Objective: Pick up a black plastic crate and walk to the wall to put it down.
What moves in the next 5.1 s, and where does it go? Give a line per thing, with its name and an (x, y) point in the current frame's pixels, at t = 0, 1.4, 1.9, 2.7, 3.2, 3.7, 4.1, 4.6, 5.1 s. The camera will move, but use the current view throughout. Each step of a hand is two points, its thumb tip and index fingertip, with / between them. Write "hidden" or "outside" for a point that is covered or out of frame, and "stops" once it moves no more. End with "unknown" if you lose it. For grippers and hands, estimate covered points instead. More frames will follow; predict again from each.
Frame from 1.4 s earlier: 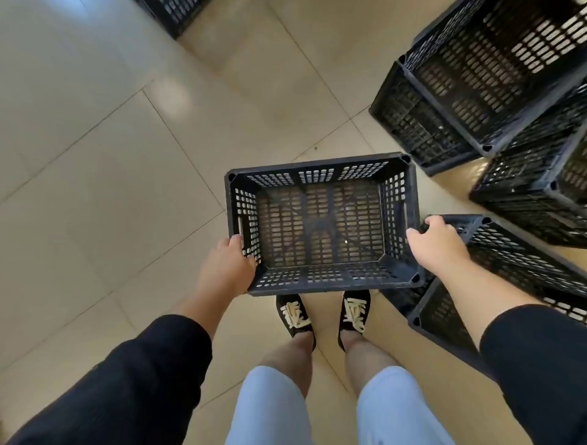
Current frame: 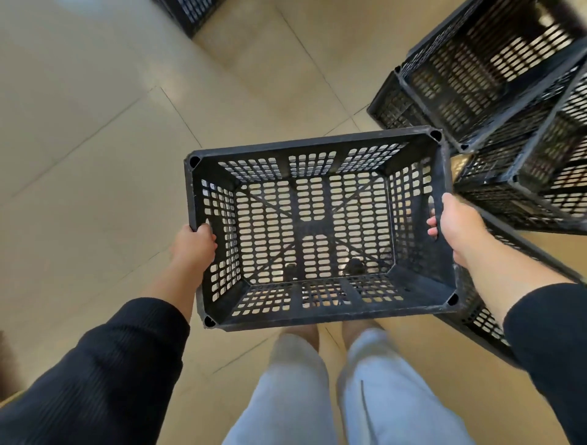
black plastic crate: (319, 229) outside outside outside outside outside outside outside outside
left hand: (203, 225)/(206, 227) outside outside outside outside outside outside outside outside
right hand: (447, 193)/(430, 213) outside outside outside outside outside outside outside outside

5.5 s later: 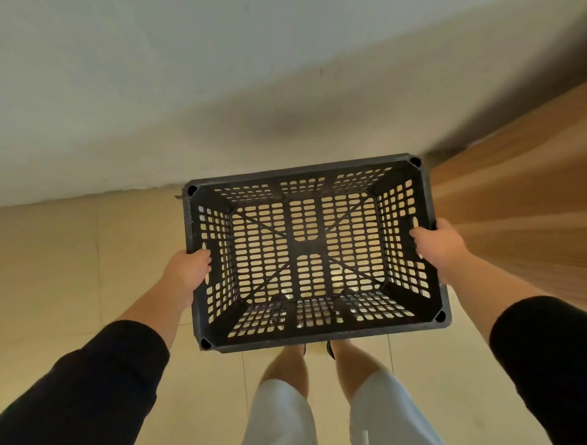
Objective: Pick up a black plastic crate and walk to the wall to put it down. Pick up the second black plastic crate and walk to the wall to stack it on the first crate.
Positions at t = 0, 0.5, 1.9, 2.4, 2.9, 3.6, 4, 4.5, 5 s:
black plastic crate: (312, 251) (303, 225) (308, 211) (308, 211) (308, 211) hidden hidden hidden hidden
left hand: (208, 251)/(210, 253) (232, 224)/(231, 228) (285, 248)/(274, 222) (338, 369)/(345, 291) unknown
right hand: (411, 230)/(419, 228) (372, 210)/(380, 209) (390, 244)/(394, 217) outside/(477, 390) unknown

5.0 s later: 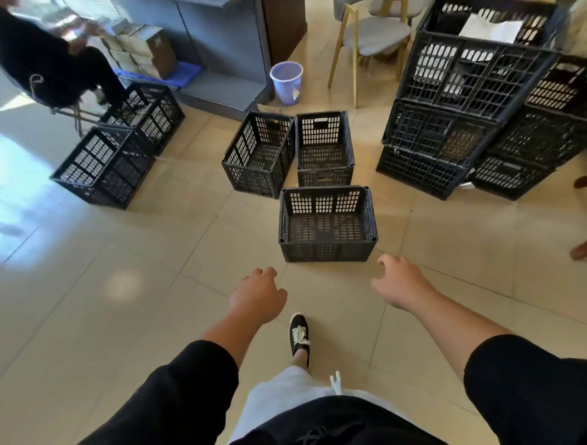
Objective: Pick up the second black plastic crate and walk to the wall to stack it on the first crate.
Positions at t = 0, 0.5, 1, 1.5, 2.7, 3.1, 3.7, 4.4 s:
black plastic crate: (327, 224) (327, 224) (327, 224) (327, 224) (327, 224) (325, 218) (324, 184) (300, 168)
left hand: (279, 288)/(273, 271) (285, 202)/(282, 196) (303, 168)/(297, 169) (291, 184)/(288, 187) (283, 216)/(283, 219) (276, 206)/(276, 208) (256, 167)/(259, 174) (226, 185)/(230, 193)
right hand: (375, 278)/(379, 259) (368, 206)/(374, 200) (373, 162)/(379, 161) (364, 175)/(369, 176) (370, 215)/(371, 216) (372, 205)/(379, 208) (383, 154)/(392, 162) (346, 108)/(352, 113)

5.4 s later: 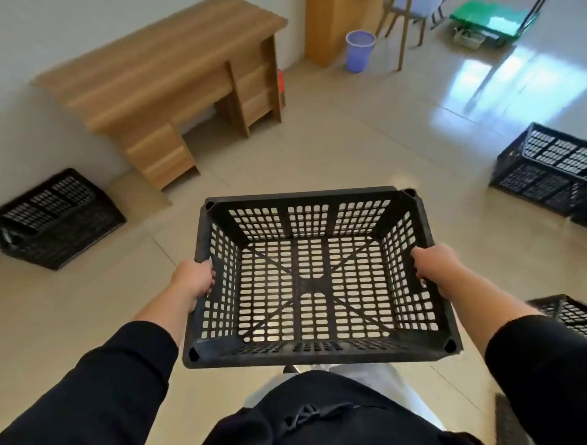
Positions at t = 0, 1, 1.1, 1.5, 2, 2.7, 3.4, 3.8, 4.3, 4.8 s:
black plastic crate: (316, 280) (105, 258) (78, 261) (5, 246) outside outside outside outside outside outside
left hand: (207, 264)/(213, 277) outside/(13, 346) outside outside outside outside outside outside outside outside
right hand: (412, 253)/(417, 262) (152, 184)/(165, 185) (130, 185)/(141, 184) (69, 175)/(77, 174) (24, 148)/(30, 150) outside (8, 129)/(19, 132) (30, 142)/(40, 145) (38, 149)/(48, 149) (39, 151)/(48, 151)

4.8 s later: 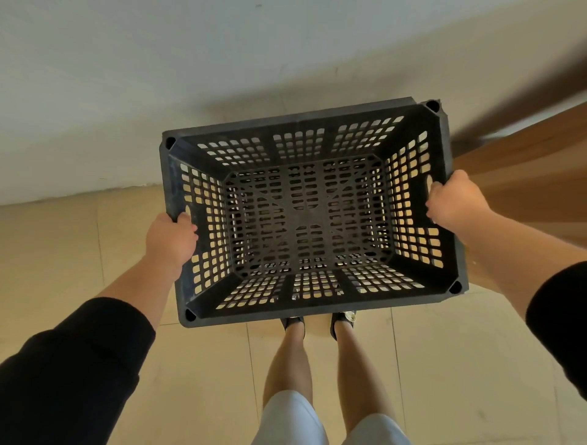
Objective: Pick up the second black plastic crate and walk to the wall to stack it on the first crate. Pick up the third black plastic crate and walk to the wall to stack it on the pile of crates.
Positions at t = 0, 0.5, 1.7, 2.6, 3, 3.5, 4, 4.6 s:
black plastic crate: (310, 213) (311, 210) (325, 211) (325, 211) (325, 211) hidden hidden hidden
left hand: (182, 211)/(185, 215) (185, 204)/(186, 209) (251, 227)/(230, 188) outside unknown
right hand: (433, 187)/(443, 186) (442, 186)/(451, 187) (419, 242)/(429, 213) unknown

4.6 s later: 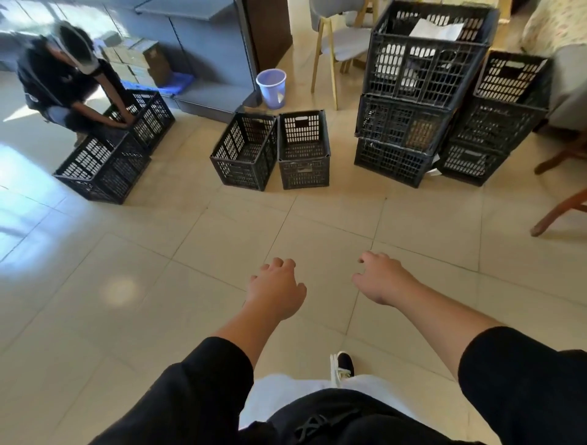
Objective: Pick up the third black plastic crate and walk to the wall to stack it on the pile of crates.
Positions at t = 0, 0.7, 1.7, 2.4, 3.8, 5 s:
black plastic crate: (304, 149) (304, 149) (304, 149) (304, 149) (301, 147) (301, 125)
left hand: (300, 281)/(291, 262) (299, 147)/(293, 144) (313, 81)/(307, 85) (292, 75)/(287, 83) (299, 161)/(301, 163) (270, 135)/(277, 138)
right hand: (355, 273)/(361, 258) (342, 139)/(347, 137) (336, 63)/(338, 65) (308, 50)/(309, 53) (298, 117)/(298, 113) (305, 82)/(307, 84)

